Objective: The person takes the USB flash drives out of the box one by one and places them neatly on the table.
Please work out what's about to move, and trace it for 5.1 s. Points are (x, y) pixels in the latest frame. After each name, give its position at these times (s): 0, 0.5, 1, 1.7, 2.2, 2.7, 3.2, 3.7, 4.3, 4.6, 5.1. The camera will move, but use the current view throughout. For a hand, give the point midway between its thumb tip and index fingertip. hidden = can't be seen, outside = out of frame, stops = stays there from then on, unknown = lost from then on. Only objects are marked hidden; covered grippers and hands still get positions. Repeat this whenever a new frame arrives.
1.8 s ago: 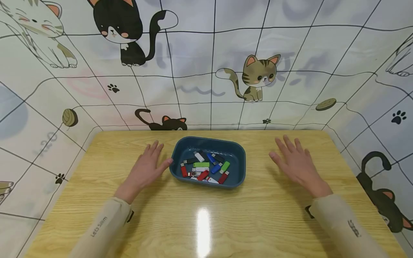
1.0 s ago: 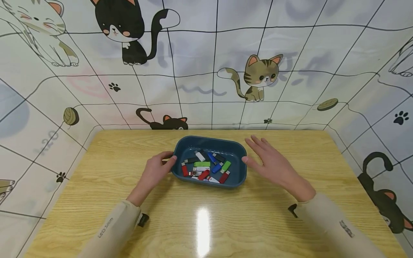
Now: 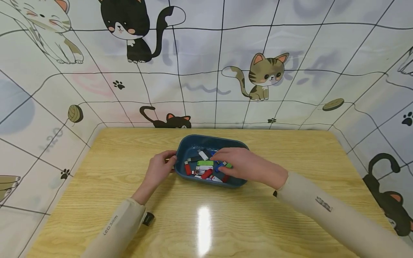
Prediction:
bright red USB flash drive: (206, 174) (206, 174) (207, 175) (208, 176) (211, 174) (224, 168) (249, 163) (267, 161) (282, 158) (284, 159) (286, 162)
right hand: (218, 166) (210, 172) (209, 177) (210, 176) (214, 175) (228, 172) (252, 168) (270, 166) (286, 163) (287, 164) (292, 169)

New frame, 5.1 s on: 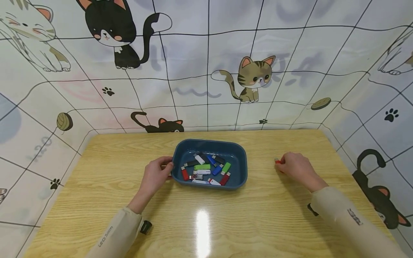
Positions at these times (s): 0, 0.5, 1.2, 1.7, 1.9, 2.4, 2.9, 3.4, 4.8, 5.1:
dark red USB flash drive: (225, 180) (225, 180) (225, 180) (225, 180) (225, 180) (225, 180) (225, 180) (225, 182) (233, 167) (241, 158)
right hand: (284, 169) (285, 169) (285, 167) (268, 145) (253, 153) (236, 162) (228, 171) (227, 179) (234, 166) (240, 162)

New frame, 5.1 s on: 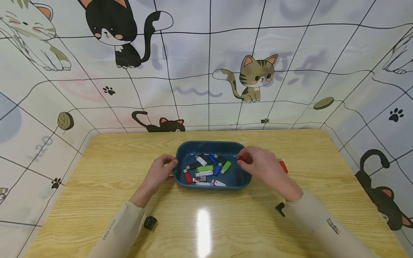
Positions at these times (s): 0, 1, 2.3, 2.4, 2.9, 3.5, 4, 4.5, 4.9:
dark red USB flash drive: (243, 158) (275, 154) (290, 163) stops
right hand: (242, 162) (275, 153) (292, 161) (292, 161) (292, 163) (296, 168) (289, 148) (258, 153) (238, 163)

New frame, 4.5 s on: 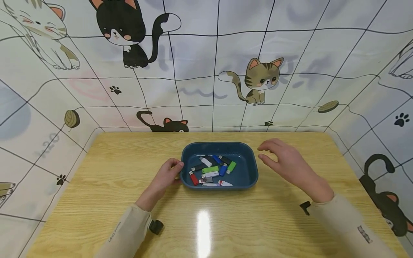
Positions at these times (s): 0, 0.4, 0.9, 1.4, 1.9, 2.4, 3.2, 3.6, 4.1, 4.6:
green USB flash drive: (231, 167) (231, 167) (231, 168) (230, 170) (230, 170) (231, 170) (234, 168) (240, 165) (252, 161) (269, 156)
right hand: (262, 155) (241, 165) (234, 169) (233, 172) (233, 172) (233, 173) (235, 172) (239, 169) (252, 165) (269, 159)

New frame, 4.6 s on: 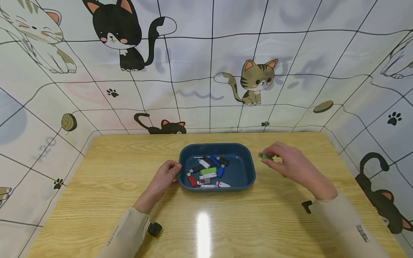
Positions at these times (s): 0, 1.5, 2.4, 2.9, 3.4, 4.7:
green USB flash drive: (266, 157) (301, 157) (302, 166) stops
right hand: (266, 160) (301, 157) (304, 169) (304, 170) (307, 165) (228, 144)

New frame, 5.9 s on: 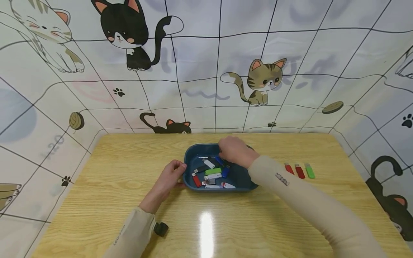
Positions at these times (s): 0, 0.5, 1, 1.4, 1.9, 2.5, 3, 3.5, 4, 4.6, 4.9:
black USB flash drive: (227, 162) hidden hidden hidden (228, 160) (237, 148) (254, 147) (277, 146) (297, 151) (318, 161) (321, 168)
right hand: (225, 155) (226, 158) (226, 158) (226, 160) (231, 158) (242, 155) (257, 151) (280, 150) (299, 154) (322, 163) (325, 169)

